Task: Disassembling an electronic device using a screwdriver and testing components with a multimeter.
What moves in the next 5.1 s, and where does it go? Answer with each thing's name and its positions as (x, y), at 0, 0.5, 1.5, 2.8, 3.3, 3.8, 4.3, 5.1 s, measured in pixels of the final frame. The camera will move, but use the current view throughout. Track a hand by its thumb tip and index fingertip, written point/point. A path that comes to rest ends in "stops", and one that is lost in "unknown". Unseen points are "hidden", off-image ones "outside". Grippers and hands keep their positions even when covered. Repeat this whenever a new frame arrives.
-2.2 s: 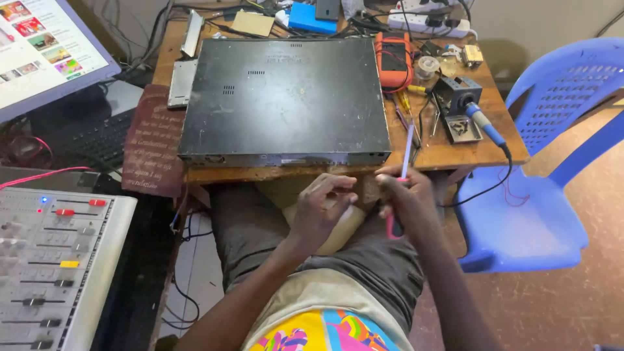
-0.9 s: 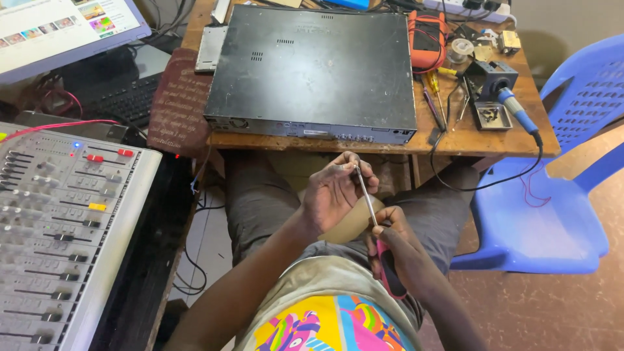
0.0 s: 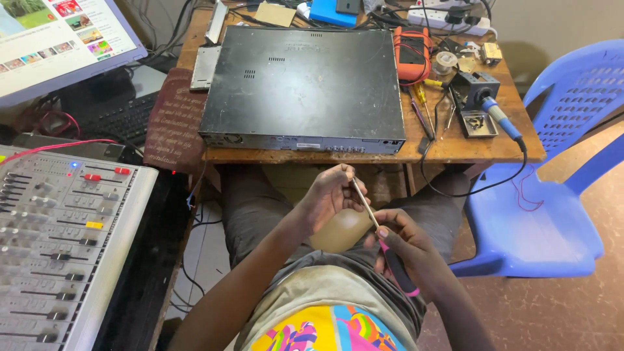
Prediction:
pink and black screwdriver: (382, 241) (392, 237) (399, 204) (401, 200) (400, 198) (405, 198) (409, 196) (417, 197)
left hand: (352, 175)/(350, 179) (384, 173)/(386, 176) (398, 147)/(397, 152) (402, 157)/(400, 157) (401, 157)/(404, 155) (405, 159)/(399, 154) (395, 125)/(406, 131) (397, 151)/(409, 136)
right hand: (380, 230)/(372, 221) (380, 240)/(383, 233) (397, 198)/(397, 201) (412, 195)/(395, 200) (401, 205)/(390, 202) (410, 203)/(406, 200) (401, 202)/(414, 200) (408, 204)/(427, 197)

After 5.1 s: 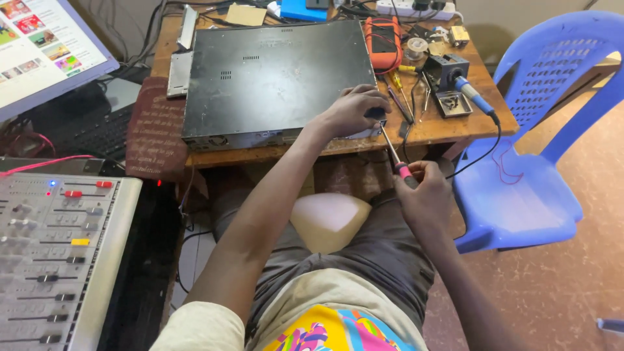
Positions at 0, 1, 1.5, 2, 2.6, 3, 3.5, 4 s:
pink and black screwdriver: (402, 171) (409, 159) (391, 172) (400, 165) (396, 166) (401, 164) (402, 161) (342, 132)
left hand: (379, 129)/(388, 113) (379, 133)/(384, 118) (372, 130)/(384, 118) (379, 129)/(387, 118) (378, 130)/(387, 116) (378, 127)/(388, 117) (379, 116)/(389, 114) (255, 149)/(257, 132)
right hand: (395, 178)/(412, 170) (406, 169)/(416, 159) (395, 164)/(388, 172) (405, 162)/(398, 167) (399, 162)/(405, 170) (392, 168)/(400, 169) (408, 159)/(397, 162) (328, 139)/(328, 142)

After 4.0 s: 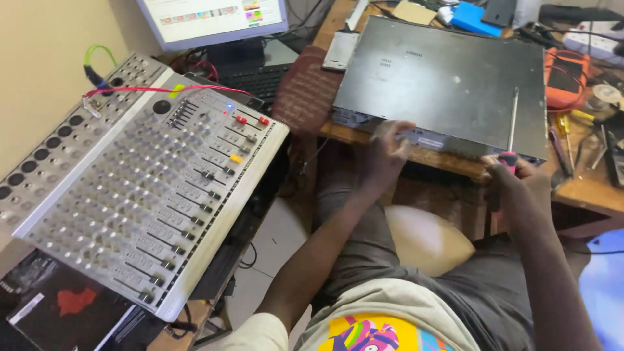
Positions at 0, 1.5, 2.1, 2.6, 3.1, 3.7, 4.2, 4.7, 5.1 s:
pink and black screwdriver: (509, 159) (372, 156) (365, 162) (370, 167) (379, 172) (433, 84) (447, 73) stops
silver phone body: (340, 51) (340, 51) (340, 51) (340, 51) (340, 51) (340, 51) (340, 48) (312, 89) (312, 84)
thin black power cord with stripped ends: (316, 153) (348, 156) (352, 154) (347, 158) (352, 158) (331, 140) stops
left hand: (405, 143)/(414, 129) (351, 182)/(349, 178) (338, 169)/(334, 165) (345, 188)/(347, 184) (345, 187)/(350, 184) (321, 89)/(326, 86) (348, 62)/(330, 51) (331, 61)/(328, 51) (338, 43)/(348, 39)
right hand: (490, 160)/(485, 163) (361, 165)/(362, 162) (355, 170)/(356, 174) (360, 180)/(361, 179) (367, 184)/(369, 180) (414, 91)/(418, 87) (428, 78)/(427, 76) stops

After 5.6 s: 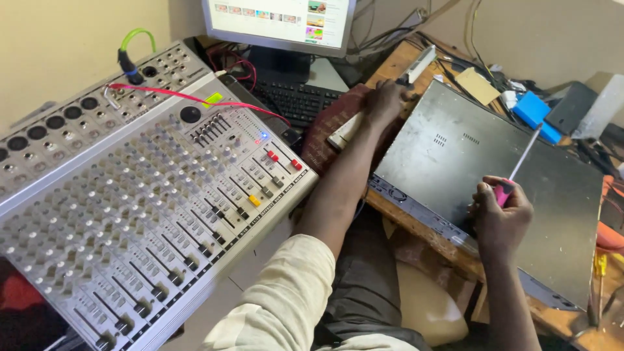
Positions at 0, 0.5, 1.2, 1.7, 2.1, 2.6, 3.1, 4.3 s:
pink and black screwdriver: (504, 190) (503, 188) (511, 190) (510, 200) (406, 276) (414, 281) (415, 289) (364, 238)
left hand: (394, 101)/(409, 100) (401, 101)/(407, 101) (411, 96)/(408, 95) (413, 176)/(420, 165) (394, 195)/(403, 187) (395, 196)/(406, 190) (394, 208)/(407, 201) (381, 177)/(384, 180)
right hand: (484, 186)/(483, 181) (483, 184)/(483, 180) (490, 186)/(491, 183) (493, 194)/(498, 190) (394, 283)/(394, 273) (398, 287)/(401, 278) (401, 296)/(400, 290) (361, 234)/(358, 240)

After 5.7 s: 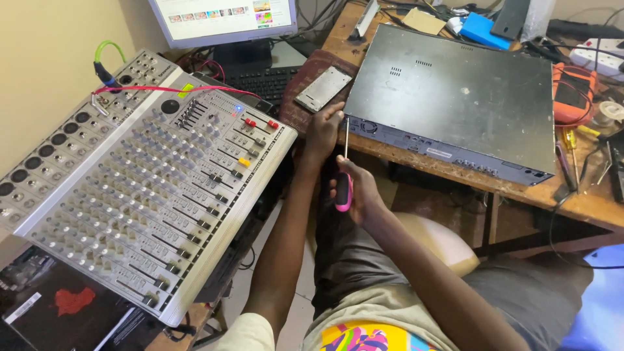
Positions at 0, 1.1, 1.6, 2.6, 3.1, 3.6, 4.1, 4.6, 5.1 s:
pink and black screwdriver: (345, 169) (353, 162) (350, 159) (326, 156) (327, 145) (333, 155) (334, 155) (336, 151) (337, 150)
left hand: (343, 116)/(347, 103) (370, 124)/(350, 107) (350, 115)/(351, 104) (328, 175)/(323, 159) (325, 163)/(324, 146) (327, 167)/(329, 161) (337, 163)/(329, 153) (333, 168)/(333, 151) (338, 162)/(332, 145)
right hand: (338, 159)/(338, 166) (357, 155)/(340, 163) (358, 152)/(336, 158) (379, 88)/(384, 73) (377, 93)/(384, 77) (381, 92)/(385, 76) stops

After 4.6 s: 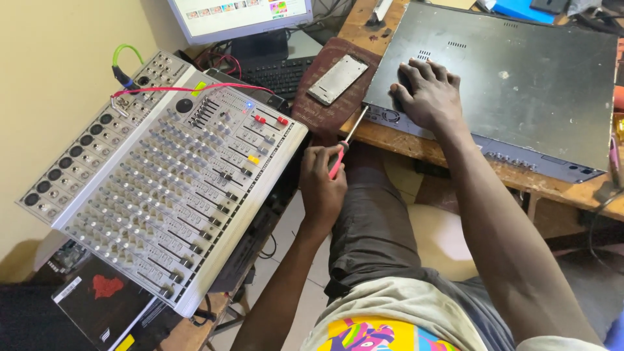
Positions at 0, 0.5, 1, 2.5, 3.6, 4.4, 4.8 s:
left hand: (340, 166)/(339, 149) (345, 160)/(338, 142) (339, 154)/(350, 153) (343, 164)/(337, 141) (351, 162)/(344, 150) (357, 162)/(351, 145) (345, 153)/(353, 155)

